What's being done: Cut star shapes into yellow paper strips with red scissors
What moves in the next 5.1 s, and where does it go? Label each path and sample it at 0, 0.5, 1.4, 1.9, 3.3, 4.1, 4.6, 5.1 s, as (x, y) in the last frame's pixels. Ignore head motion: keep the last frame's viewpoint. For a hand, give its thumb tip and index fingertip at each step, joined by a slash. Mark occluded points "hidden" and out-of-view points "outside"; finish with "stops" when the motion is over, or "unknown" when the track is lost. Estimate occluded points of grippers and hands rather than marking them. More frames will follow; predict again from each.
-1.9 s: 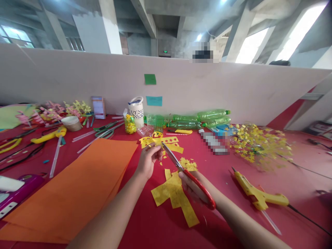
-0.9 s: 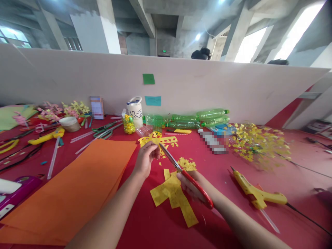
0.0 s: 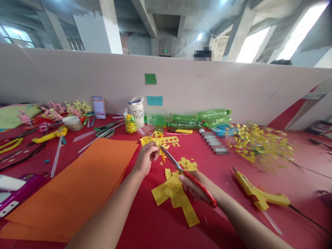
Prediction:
left hand: (158, 148)/(156, 153) (157, 148)/(154, 153) (161, 146)/(160, 154) (162, 147)/(162, 154) (163, 145)/(164, 152) (158, 144)/(159, 149) stops

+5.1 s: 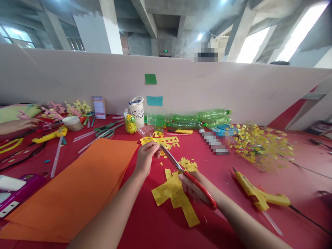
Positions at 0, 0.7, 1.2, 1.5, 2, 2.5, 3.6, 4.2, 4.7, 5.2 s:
red-handled scissors: (185, 173) (186, 173) (185, 173) (185, 173) (185, 172) (186, 173) (190, 167) (194, 160) (200, 157) (189, 164)
yellow paper strip: (158, 145) (158, 144) (158, 144) (158, 144) (161, 145) (161, 145) (161, 146) (182, 165) (177, 165) (179, 163)
left hand: (159, 145)/(159, 150) (159, 146)/(158, 151) (158, 145)/(158, 150) (158, 146)/(158, 149) (161, 147)/(161, 151) (162, 148)/(161, 153) (161, 146)/(161, 149) (186, 169)/(186, 175) (174, 156)/(174, 161) (172, 156)/(172, 153)
right hand: (178, 173)/(187, 190) (178, 173)/(187, 191) (177, 174)/(189, 189) (177, 173)/(189, 188) (178, 174)/(187, 189) (178, 172)/(188, 189) (180, 169)/(189, 181) (186, 169)/(188, 172) (197, 163)/(198, 166) (183, 168)/(186, 179)

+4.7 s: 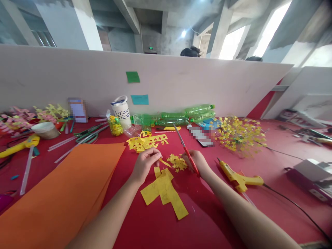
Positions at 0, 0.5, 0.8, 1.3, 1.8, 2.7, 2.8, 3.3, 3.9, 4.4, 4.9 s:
red-handled scissors: (187, 151) (175, 160) (183, 153) (184, 152) (182, 152) (186, 151) (184, 152) (178, 156) (176, 160) (173, 166) (173, 168)
yellow paper strip: (164, 163) (165, 160) (164, 155) (168, 157) (169, 155) (170, 157) (170, 159) (170, 163) (153, 148) (149, 144) (147, 144)
left hand: (161, 154)/(161, 159) (158, 154)/(158, 151) (160, 159)/(160, 150) (162, 158)/(164, 150) (158, 155)/(159, 151) (160, 151)/(162, 152) (168, 157)/(169, 158) (172, 166)/(171, 172) (152, 146)/(151, 152) (149, 144)/(148, 148) (148, 143)/(147, 149)
right hand: (185, 158)/(186, 160) (169, 165)/(173, 175) (175, 160)/(178, 161) (177, 157)/(179, 158) (175, 159)/(179, 161) (177, 158)/(183, 161) (176, 160)/(181, 162) (172, 163)/(178, 165) (169, 167)/(179, 171) (168, 173)/(181, 177) (167, 172)/(181, 177)

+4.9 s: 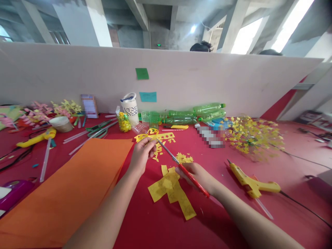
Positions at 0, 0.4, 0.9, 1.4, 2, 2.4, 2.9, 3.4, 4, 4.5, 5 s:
yellow paper strip: (155, 141) (155, 142) (155, 142) (155, 142) (154, 142) (154, 142) (156, 149) (158, 148) (157, 148) (153, 143) (149, 142)
left hand: (157, 140)/(155, 146) (158, 142)/(157, 148) (158, 142)/(157, 148) (157, 143)/(155, 149) (157, 143)/(155, 149) (157, 143)/(155, 149) (158, 143)/(155, 150) (159, 143)/(155, 151) (159, 144)/(157, 149) (147, 136)/(150, 141) (158, 141)/(161, 149)
right hand: (175, 171)/(189, 177) (175, 169)/(184, 180) (176, 166)/(185, 181) (176, 169)/(186, 179) (175, 171)/(186, 180) (176, 170)/(187, 179) (176, 166)/(182, 182) (175, 166)/(183, 184) (175, 166)/(185, 184) (177, 164)/(185, 180) (175, 166)/(183, 181)

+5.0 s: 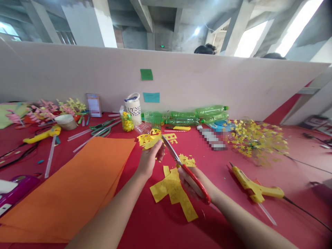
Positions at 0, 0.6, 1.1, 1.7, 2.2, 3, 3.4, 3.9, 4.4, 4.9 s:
yellow paper strip: (153, 142) (149, 139) (148, 137) (148, 136) (148, 136) (148, 137) (148, 136) (149, 141) stops
left hand: (161, 141)/(163, 150) (157, 140)/(160, 147) (155, 140)/(157, 147) (155, 141)/(156, 149) (155, 142)/(156, 149) (154, 142)/(155, 150) (154, 142)/(155, 150) (157, 143)/(157, 151) (159, 144)/(160, 152) (159, 144)/(160, 152)
right hand: (177, 167)/(185, 183) (174, 170)/(188, 184) (175, 172)/(190, 185) (178, 171)/(187, 187) (178, 171)/(186, 190) (177, 176)/(190, 190) (177, 176)/(191, 190) (178, 173)/(187, 186) (178, 168)/(186, 186) (176, 170)/(188, 187)

